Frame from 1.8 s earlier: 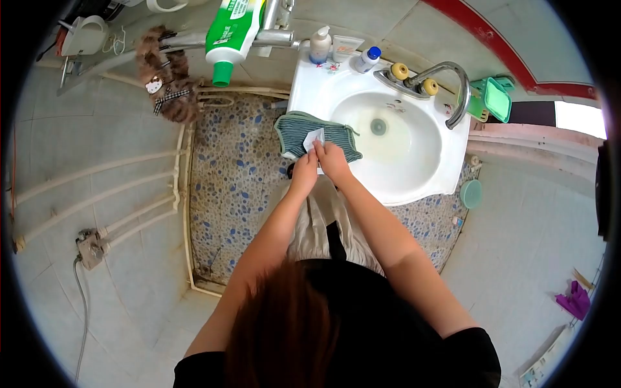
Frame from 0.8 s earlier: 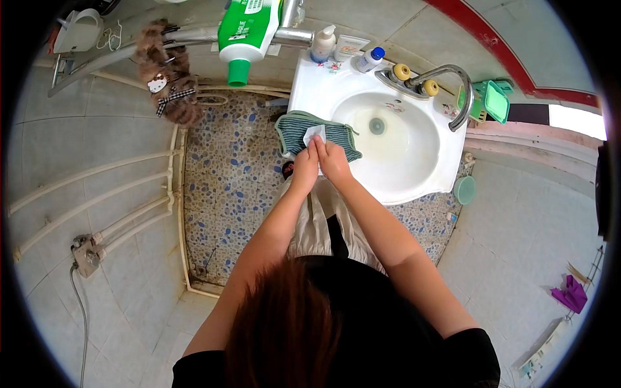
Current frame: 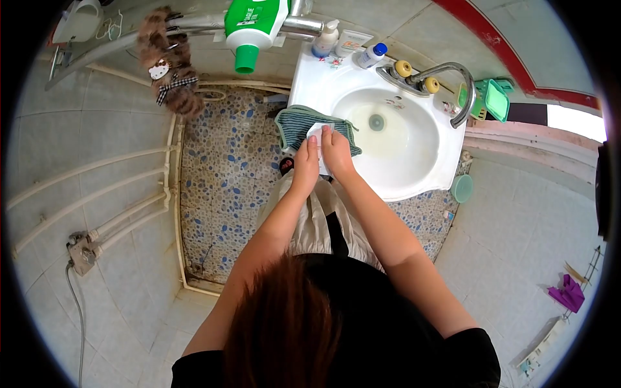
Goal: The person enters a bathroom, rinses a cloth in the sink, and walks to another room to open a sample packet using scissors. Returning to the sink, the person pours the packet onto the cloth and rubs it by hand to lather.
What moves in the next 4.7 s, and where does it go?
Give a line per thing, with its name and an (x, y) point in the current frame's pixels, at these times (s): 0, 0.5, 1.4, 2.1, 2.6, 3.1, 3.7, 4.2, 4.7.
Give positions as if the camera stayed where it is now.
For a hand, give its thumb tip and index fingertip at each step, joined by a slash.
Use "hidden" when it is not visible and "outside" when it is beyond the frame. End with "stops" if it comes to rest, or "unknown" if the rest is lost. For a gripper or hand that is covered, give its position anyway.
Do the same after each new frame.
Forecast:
white sample packet: (318, 142) (317, 141) (317, 137) (326, 142) (354, 165) (364, 163) (342, 157) (340, 158) (345, 162)
left hand: (313, 137)/(320, 142) (312, 136)/(320, 143) (312, 139)/(320, 146) (319, 143)/(327, 152) (345, 157)/(351, 160) (351, 153)/(352, 155) (324, 160)/(330, 166) (286, 160)/(294, 163) (279, 149)/(285, 151)
right hand: (326, 126)/(323, 141) (323, 126)/(320, 142) (317, 132)/(320, 143) (323, 138)/(328, 147) (361, 146)/(357, 157) (379, 157)/(377, 167) (343, 146)/(343, 146) (338, 149)/(342, 146) (345, 152)/(347, 151)

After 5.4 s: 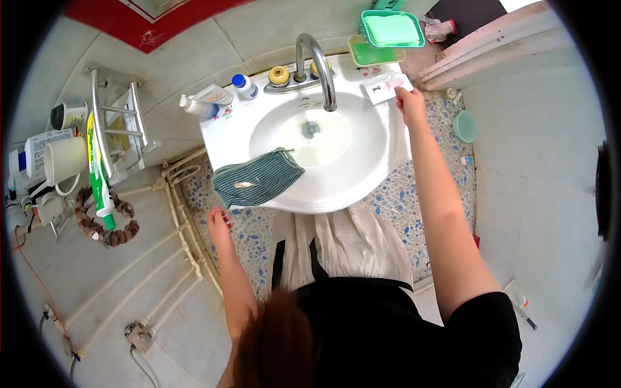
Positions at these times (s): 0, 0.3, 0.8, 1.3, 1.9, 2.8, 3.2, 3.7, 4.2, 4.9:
white sample packet: (386, 88) (375, 78) stops
green striped cloth: (255, 179) (255, 179) (255, 179) (255, 179) (250, 182) (283, 142) (295, 137) (311, 141) (325, 148) (311, 140)
left hand: (217, 210)/(219, 207) (225, 215)/(227, 214) (226, 224)/(228, 221) (217, 202)/(220, 200) (224, 191)/(221, 189) (274, 146)/(284, 137) (285, 145)/(299, 137) (311, 149)/(323, 136) (322, 156)/(331, 141) (298, 148)/(308, 132)
right hand: (395, 88)/(399, 89) (388, 78)/(388, 80) (326, 135)/(329, 132) (249, 176)/(243, 178) (275, 168)/(278, 168) (287, 158)/(285, 144) (301, 152)/(298, 135) (320, 133)/(315, 122) (327, 121)/(323, 113) (318, 152)/(308, 133)

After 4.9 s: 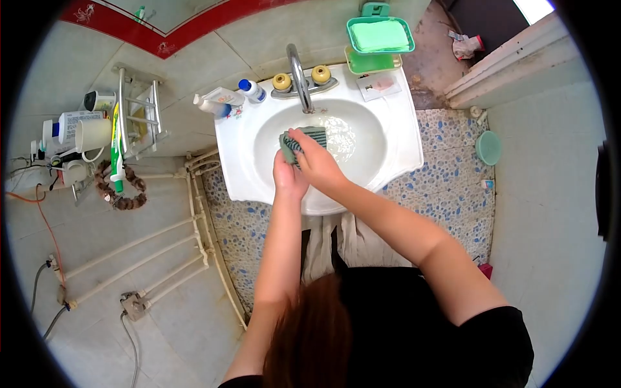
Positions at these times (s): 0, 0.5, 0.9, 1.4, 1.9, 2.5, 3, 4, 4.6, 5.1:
green striped cloth: (303, 142) (304, 138) (306, 157) (296, 153) (305, 144) (311, 144) (304, 145) (302, 147) (284, 146) (282, 142)
left hand: (287, 148)/(300, 134) (290, 147)/(304, 137) (277, 160)/(289, 151) (271, 145)/(275, 140) (283, 137)/(299, 132) (301, 133)/(312, 131) (292, 133)/(305, 131) (285, 131)/(302, 127) (279, 140)/(292, 132) (241, 143)/(252, 136)
right hand: (300, 151)/(292, 133) (301, 149)/(296, 132) (324, 116)/(323, 115) (310, 137)/(311, 127) (297, 136)/(306, 135) (297, 127)/(307, 127) (293, 132)/(303, 131) (289, 126)/(301, 125) (276, 156)/(285, 150) (314, 110)/(309, 112)

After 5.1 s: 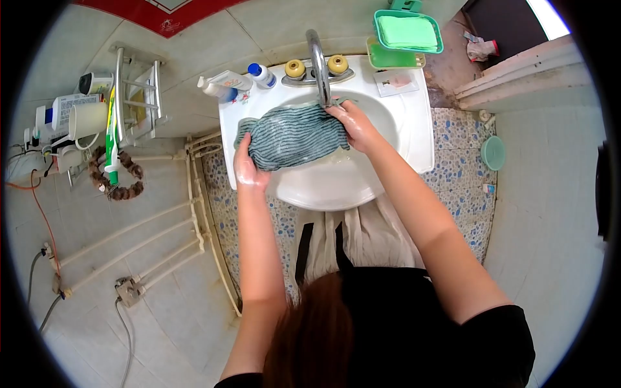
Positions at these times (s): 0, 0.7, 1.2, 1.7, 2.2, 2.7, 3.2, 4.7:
green striped cloth: (293, 136) (303, 132) (298, 129) (308, 137) (302, 140) (289, 138) (305, 135) (302, 138)
left hand: (248, 133)/(260, 125) (314, 147)/(305, 131) (280, 137)/(281, 129) (281, 125)/(304, 127) (280, 124)/(296, 119) (288, 128)/(301, 121) (280, 120)/(294, 117) (277, 123)/(295, 116)
right hand: (330, 104)/(324, 104) (298, 112)/(298, 115) (305, 122)/(298, 108) (291, 120)/(297, 112) (288, 135)/(288, 126) (283, 134)/(288, 127) (291, 113)/(296, 100) (286, 114)/(299, 119)

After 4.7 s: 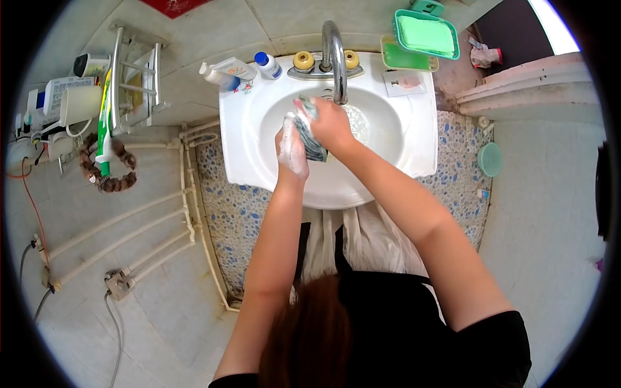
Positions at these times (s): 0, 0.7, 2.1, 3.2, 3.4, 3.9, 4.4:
green striped cloth: (310, 134) (313, 135) (312, 140) (293, 142) (325, 153) (326, 141) (307, 133)
left hand: (285, 117)/(304, 111) (292, 120)/(311, 113) (283, 114)/(304, 114) (285, 128)/(296, 124) (311, 129)/(314, 132) (298, 131)/(292, 125) (318, 151)/(304, 128)
right hand: (295, 108)/(308, 114) (303, 110)/(311, 105) (295, 110)/(303, 119) (283, 141)/(294, 141) (310, 106)/(319, 118) (345, 129)/(324, 123) (322, 127)/(313, 117)

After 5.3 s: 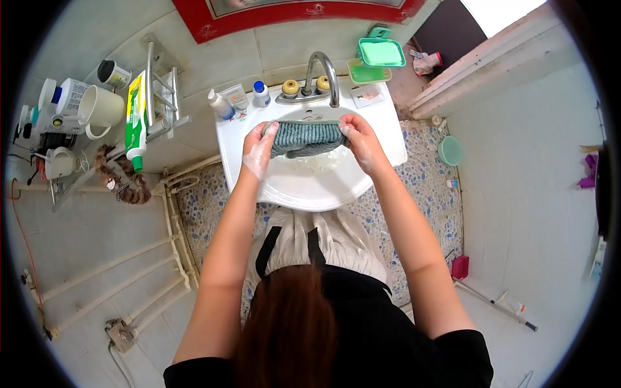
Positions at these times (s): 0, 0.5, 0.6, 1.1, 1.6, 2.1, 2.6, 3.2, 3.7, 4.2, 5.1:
left hand: (277, 123)/(282, 127) (278, 124)/(284, 118) (283, 136)/(289, 127) (290, 124)/(294, 120) (294, 131)/(298, 124) (302, 132)/(306, 123) (302, 130)/(306, 123) (300, 132)/(305, 124) (298, 130)/(303, 122) (307, 136)/(313, 120) (293, 108)/(307, 118)
right hand: (341, 126)/(339, 124) (332, 145)/(326, 130) (339, 146)/(331, 133) (332, 129)/(325, 121) (319, 136)/(322, 126) (324, 133)/(328, 129) (325, 134)/(330, 130) (333, 131)/(334, 130) (361, 129)/(357, 134) (398, 168)/(405, 149) (303, 110)/(310, 126)

